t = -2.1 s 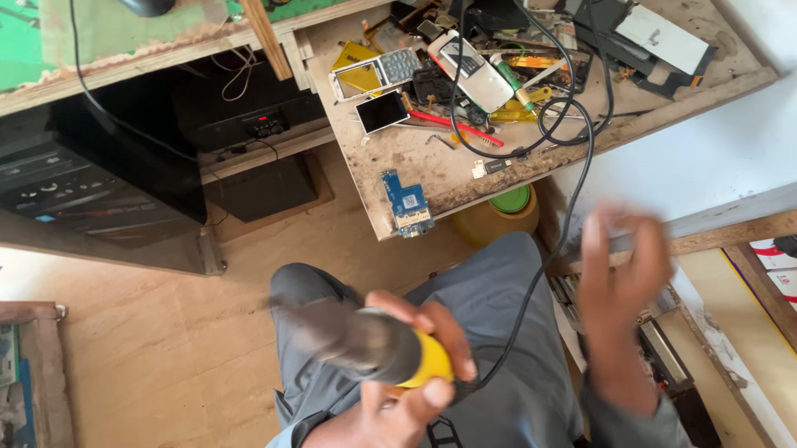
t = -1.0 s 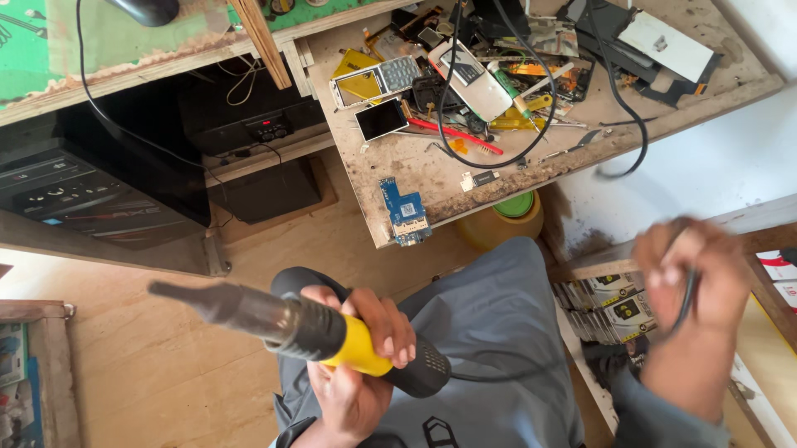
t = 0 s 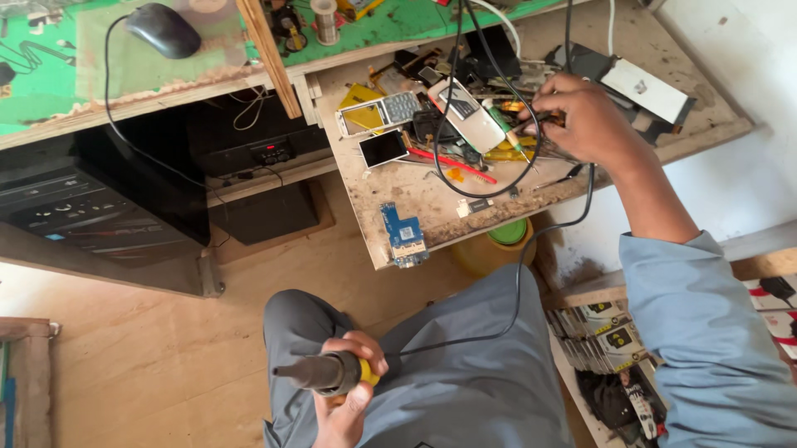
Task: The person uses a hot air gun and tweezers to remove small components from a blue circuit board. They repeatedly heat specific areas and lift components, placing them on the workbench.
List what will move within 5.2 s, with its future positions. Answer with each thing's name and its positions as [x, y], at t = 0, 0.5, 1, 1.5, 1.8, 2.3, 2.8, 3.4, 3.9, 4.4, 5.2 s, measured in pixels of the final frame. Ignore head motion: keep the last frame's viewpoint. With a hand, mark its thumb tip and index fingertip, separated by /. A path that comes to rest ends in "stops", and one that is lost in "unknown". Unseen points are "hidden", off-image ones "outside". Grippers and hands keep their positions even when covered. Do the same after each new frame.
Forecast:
yellow and black hot air gun: [341, 372] [347, 376] [359, 364] [393, 323] [407, 306] [430, 296] [434, 294] [438, 296] [430, 295] stops
metal tweezers: [538, 117] [564, 101] [584, 180] [553, 265] [564, 288] [462, 281] [387, 267] [394, 242] [379, 280] [375, 274] [393, 252]
left hand: [370, 388]/[365, 354] [378, 389]/[377, 364] [388, 378]/[387, 355] [417, 336]/[410, 322] [431, 317]/[418, 311] [438, 311]/[434, 288] [437, 310]/[436, 281] [437, 312]/[436, 282] [434, 310]/[434, 280] [432, 309]/[431, 278] [426, 308]/[426, 282]
right hand: [543, 125]/[532, 106] [571, 106]/[574, 97] [602, 205]/[589, 171] [570, 274]/[555, 261] [595, 297]/[570, 289] [467, 286]/[462, 266] [377, 268]/[380, 260] [394, 255]/[408, 241] [375, 274]/[396, 274] [381, 265]/[404, 262] [399, 256]/[407, 246]

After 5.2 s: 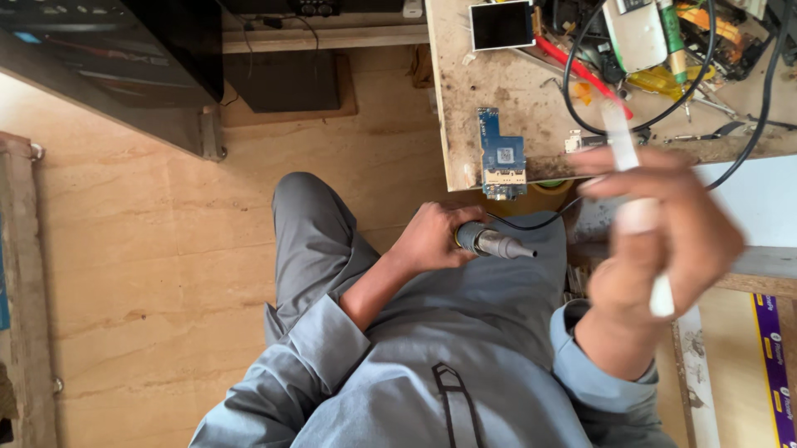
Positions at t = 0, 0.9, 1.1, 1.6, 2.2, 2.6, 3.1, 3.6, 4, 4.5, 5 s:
yellow and black hot air gun: [484, 240] [484, 242] [471, 240] [463, 223] [462, 216] stops
metal tweezers: [639, 205] [582, 233] [547, 268] [727, 217] [598, 250] [540, 265] [516, 275] stops
left hand: [477, 251]/[485, 223] [477, 254]/[485, 228] [473, 255]/[489, 220] [479, 237]/[469, 224] [479, 229]/[478, 209] stops
right hand: [631, 212]/[574, 189] [568, 237]/[539, 225] [569, 274]/[545, 271] [737, 314]/[734, 213] [593, 259]/[600, 233] [536, 268]/[520, 257] [522, 267]/[505, 268] [518, 265]/[505, 273] [515, 265]/[502, 272] [520, 261]/[508, 268] [519, 258]/[505, 268]

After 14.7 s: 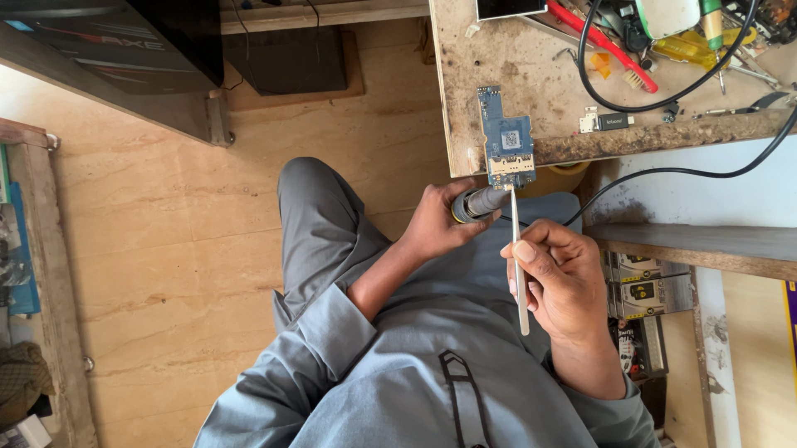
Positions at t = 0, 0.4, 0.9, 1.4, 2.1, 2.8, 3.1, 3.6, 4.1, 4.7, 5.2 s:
yellow and black hot air gun: [474, 204] [473, 203] [472, 205] [471, 205] [472, 205] [472, 205] [472, 205] [444, 231] [392, 242] [383, 241] [383, 240]
metal tweezers: [519, 261] [519, 262] [520, 261] [519, 260] [520, 260] [520, 259] [525, 256] [585, 216] [638, 202] [642, 197] [646, 220]
small silver charging port: [508, 187] [508, 187] [508, 187] [508, 187] [508, 187] [510, 184] [518, 182] [586, 186] [590, 191] [583, 178] [587, 201]
left hand: [495, 218]/[484, 201] [494, 217]/[484, 200] [492, 218]/[484, 202] [493, 218]/[484, 202] [493, 219]/[483, 204] [492, 218]/[483, 203] [493, 221]/[483, 206] [474, 237]/[457, 233] [433, 240]/[414, 240] [426, 239]/[406, 241] [426, 238]/[406, 240]
right hand: [526, 245]/[513, 256] [526, 246]/[512, 254] [525, 247]/[512, 256] [526, 245]/[514, 255] [526, 243]/[513, 254] [526, 244]/[514, 255] [533, 242]/[519, 251] [574, 207]/[595, 213] [650, 201]/[664, 188] [678, 209]/[674, 195] [695, 229]/[683, 223]

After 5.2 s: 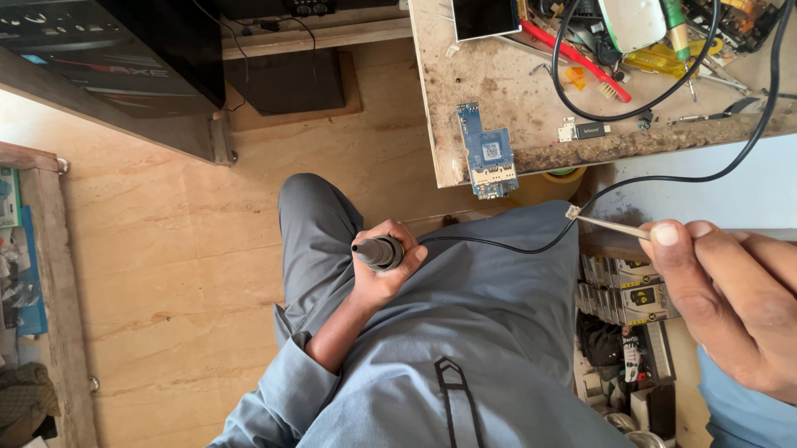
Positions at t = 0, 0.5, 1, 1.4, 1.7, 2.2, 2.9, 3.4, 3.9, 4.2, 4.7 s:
yellow and black hot air gun: [381, 253] [380, 253] [377, 253] [381, 250] [381, 250] [378, 249] [366, 251] [355, 257] stops
metal tweezers: [629, 230] [619, 198] [563, 126] [565, 129] [577, 136] [585, 144] [691, 197] [525, 125] [521, 144] [530, 168] [506, 199]
blue circuit board: [488, 152] [488, 152] [488, 152] [488, 152] [488, 152] [488, 152] [488, 152] [492, 148] [496, 153] [509, 162] [497, 140]
small silver charging port: [573, 213] [566, 177] [521, 108] [522, 113] [533, 119] [533, 119] [533, 119] hidden hidden hidden hidden
left hand: [423, 250]/[403, 252] [424, 251]/[403, 252] [421, 250]/[402, 252] [423, 249]/[404, 252] [423, 249]/[405, 251] [423, 247]/[402, 251] [417, 249]/[397, 250] [405, 254]/[387, 258] stops
right hand: [676, 238]/[661, 234] [656, 213]/[646, 188] [579, 116]/[581, 128] [580, 126]/[588, 135] [591, 138]/[601, 135] [597, 158]/[608, 143] [650, 188]/[651, 195] [463, 155]/[525, 123] [484, 163]/[509, 130] [508, 185]/[512, 129] [544, 169]/[485, 158]

